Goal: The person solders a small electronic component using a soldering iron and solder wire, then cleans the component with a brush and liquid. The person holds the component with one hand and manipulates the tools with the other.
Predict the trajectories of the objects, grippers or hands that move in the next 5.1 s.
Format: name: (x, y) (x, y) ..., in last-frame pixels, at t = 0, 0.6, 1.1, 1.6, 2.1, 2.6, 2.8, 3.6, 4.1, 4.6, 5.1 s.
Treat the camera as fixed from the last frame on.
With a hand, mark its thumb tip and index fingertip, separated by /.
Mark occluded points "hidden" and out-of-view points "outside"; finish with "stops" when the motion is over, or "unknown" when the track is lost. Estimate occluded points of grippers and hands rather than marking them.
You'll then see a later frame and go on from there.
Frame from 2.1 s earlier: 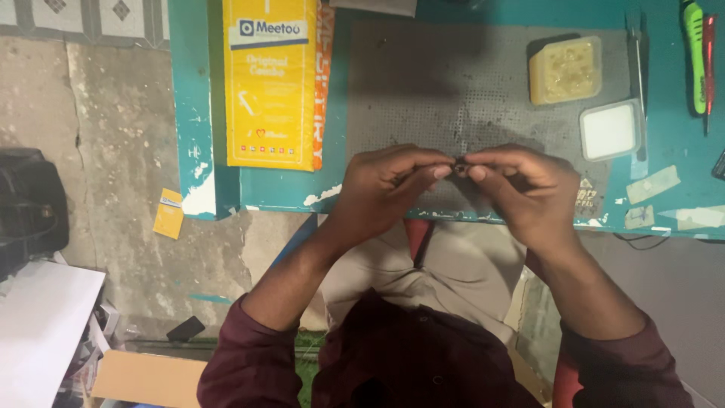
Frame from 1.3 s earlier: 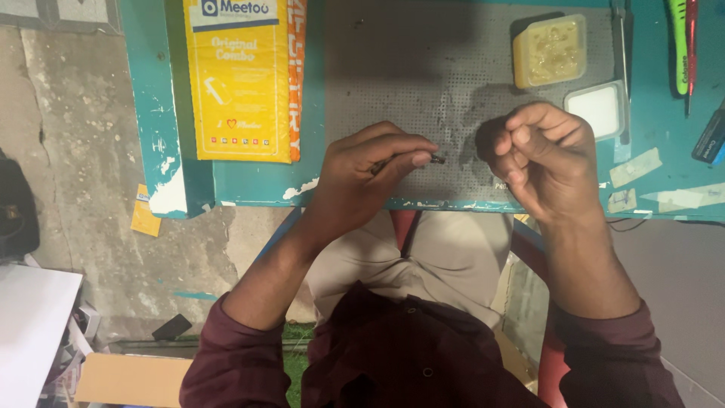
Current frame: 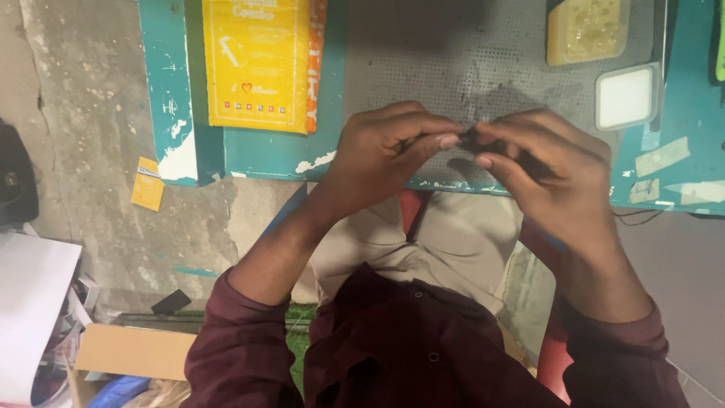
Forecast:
small black circuit board: (467, 137) (455, 155) (457, 151) (478, 140) (475, 146) (473, 155) (469, 158) (464, 161) (474, 137) (469, 138) (493, 119)
left hand: (452, 141)/(458, 125) (453, 164)/(469, 91) (461, 160)/(469, 96) (460, 159)/(463, 145) (457, 158)/(458, 150) (457, 167)/(469, 135) (454, 165)/(473, 147) (446, 161)/(461, 153) (451, 150)/(464, 121) (462, 155)/(460, 140) (448, 132)/(458, 109)
right hand: (477, 161)/(482, 132) (461, 177)/(460, 130) (455, 172)/(467, 122) (465, 158)/(489, 113) (461, 166)/(484, 116) (456, 179)/(476, 122) (458, 186)/(472, 130) (455, 186)/(465, 133) (463, 153)/(483, 111) (464, 157)/(480, 115) (506, 119)/(510, 109)

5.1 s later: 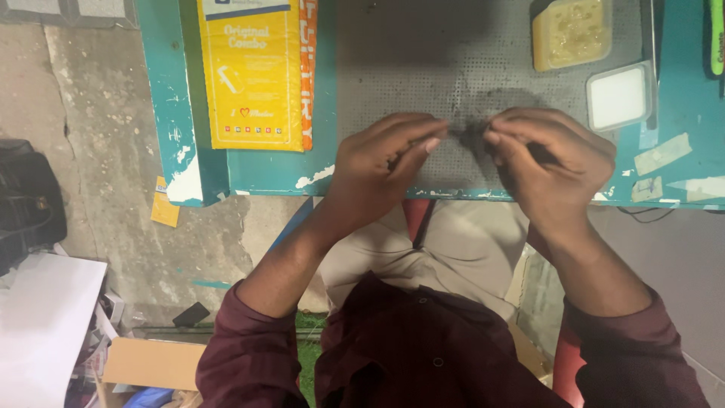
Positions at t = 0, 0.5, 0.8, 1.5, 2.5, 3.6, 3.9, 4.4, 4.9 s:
small black circuit board: (480, 131) (473, 115) (467, 122) (462, 159) (431, 144) (433, 137) (435, 138) (443, 142) (440, 142)
small white box with blue label: (620, 97) (620, 97) (620, 97) (620, 97) (620, 97) (603, 121) (607, 123) (614, 29) (579, 35)
left hand: (435, 146)/(443, 124) (428, 140)/(436, 117) (429, 142)/(437, 119) (447, 179)/(457, 144) (421, 144)/(433, 129) (423, 139)/(437, 124) (425, 141)/(440, 125) stops
right hand: (493, 131)/(496, 122) (504, 117)/(502, 104) (473, 136)/(485, 118) (474, 155)/(481, 163) (663, 75)/(686, 41) (576, 144)/(610, 89) (587, 140)/(621, 96) (584, 69)/(634, 49) (538, 63)/(599, 29)

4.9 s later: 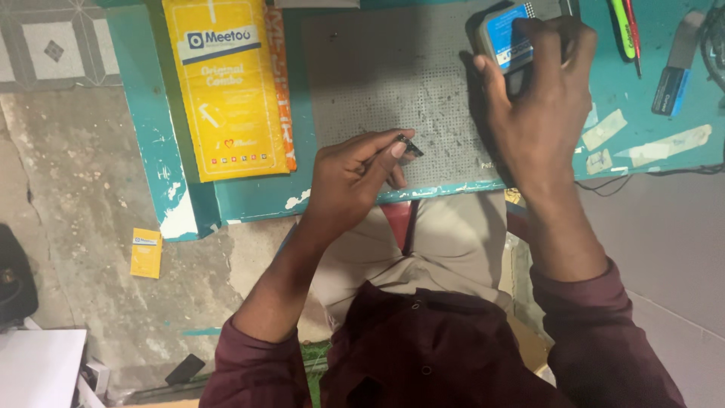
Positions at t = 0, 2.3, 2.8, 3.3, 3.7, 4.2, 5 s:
small black circuit board: (409, 146) (408, 137) (408, 141) (402, 146) (402, 136) (400, 141) (386, 130)
small white box with blue label: (509, 36) hidden hidden hidden hidden hidden outside
green and black toothbrush: (621, 20) hidden (440, 131) (556, 103) (544, 106) (559, 107) hidden
left hand: (399, 149)/(410, 132) (396, 142)/(407, 123) (400, 143)/(413, 121) (415, 162)/(417, 120) (411, 162)/(412, 114) (408, 160)/(407, 111) (390, 152)/(389, 102)

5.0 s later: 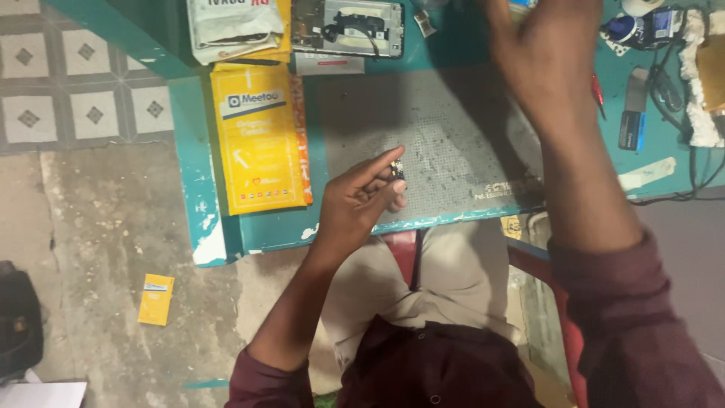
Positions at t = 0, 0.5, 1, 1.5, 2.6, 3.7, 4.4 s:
small black circuit board: (398, 170) (385, 162) (390, 155) (400, 158) (405, 163) (399, 154) (398, 152)
green and black toothbrush: hidden hidden (544, 109) (544, 109) (544, 109) hidden (518, 74)
clear spray bottle: hidden (449, 22) (492, 221) (455, 230) (451, 219) outside outside
left hand: (401, 188)/(399, 147) (393, 172)/(388, 136) (396, 171)/(389, 134) (408, 175)/(398, 139) (414, 179)/(403, 145) (407, 173)/(403, 137) (406, 169)/(403, 133)

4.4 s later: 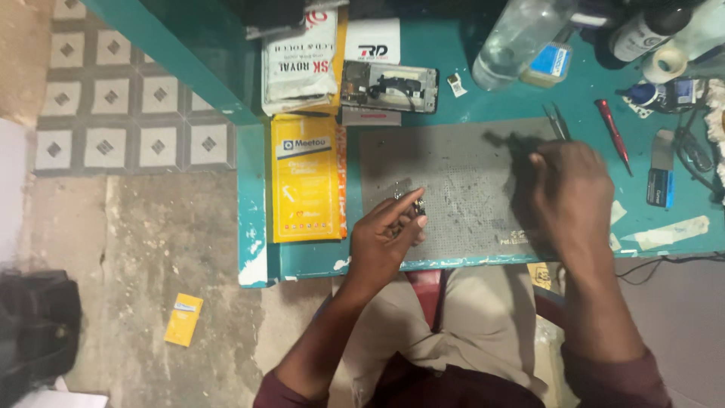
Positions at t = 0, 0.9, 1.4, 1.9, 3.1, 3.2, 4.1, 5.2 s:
green and black toothbrush: (530, 147) (513, 174) (517, 164) (509, 164) (550, 172) (531, 180) (504, 188) (528, 181)
left hand: (424, 223)/(423, 191) (425, 225)/(425, 192) (424, 224)/(430, 194) (418, 216)/(430, 199) (418, 213)/(423, 195) (420, 214)/(423, 196) (435, 227)/(423, 193) (438, 233)/(427, 194)
right hand: (529, 152)/(536, 148) (431, 208)/(428, 200) (441, 210)/(434, 210) (438, 221)/(432, 218) (456, 197)/(447, 198) (450, 209)/(445, 209) (435, 210)/(424, 209) (443, 205)/(431, 205)

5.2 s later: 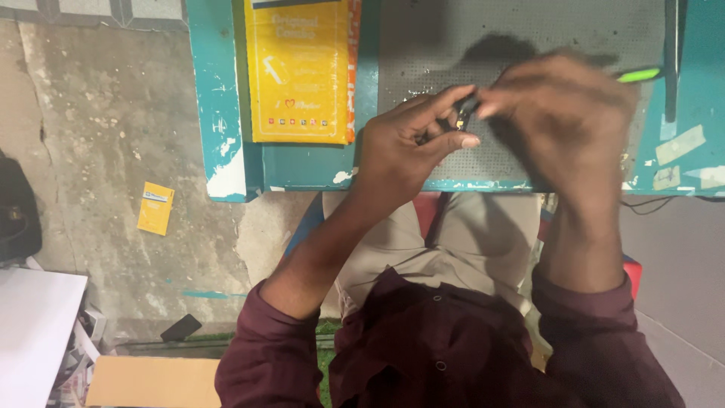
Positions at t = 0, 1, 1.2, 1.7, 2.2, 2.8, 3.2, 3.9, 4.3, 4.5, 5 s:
small black circuit board: (461, 118) (464, 119) (462, 122) (467, 111) (471, 107) (467, 113) (460, 111) (464, 110) (468, 104) (465, 105) (471, 106)
green and black toothbrush: (625, 77) (479, 100) (473, 105) (500, 69) (500, 122) (642, 61) (630, 63) (652, 55) (648, 71) (632, 75) (514, 90)
left hand: (474, 143)/(470, 87) (474, 147)/(467, 90) (471, 147)/(469, 93) (467, 140)/(463, 85) (464, 132)/(467, 98) (452, 121)/(466, 113) (445, 112)/(461, 112) (444, 112)/(461, 109) (445, 112)/(461, 105) (447, 110)/(461, 103) (450, 116)/(465, 106)
right hand: (494, 104)/(482, 102) (504, 101)/(487, 109) (500, 109)/(481, 107) (508, 106)/(509, 82) (515, 132)/(534, 115) (490, 118)/(507, 110) (480, 111)/(499, 103) (500, 114)/(514, 98) (493, 118)/(514, 109) (481, 115)/(501, 108) (515, 103)/(529, 95)

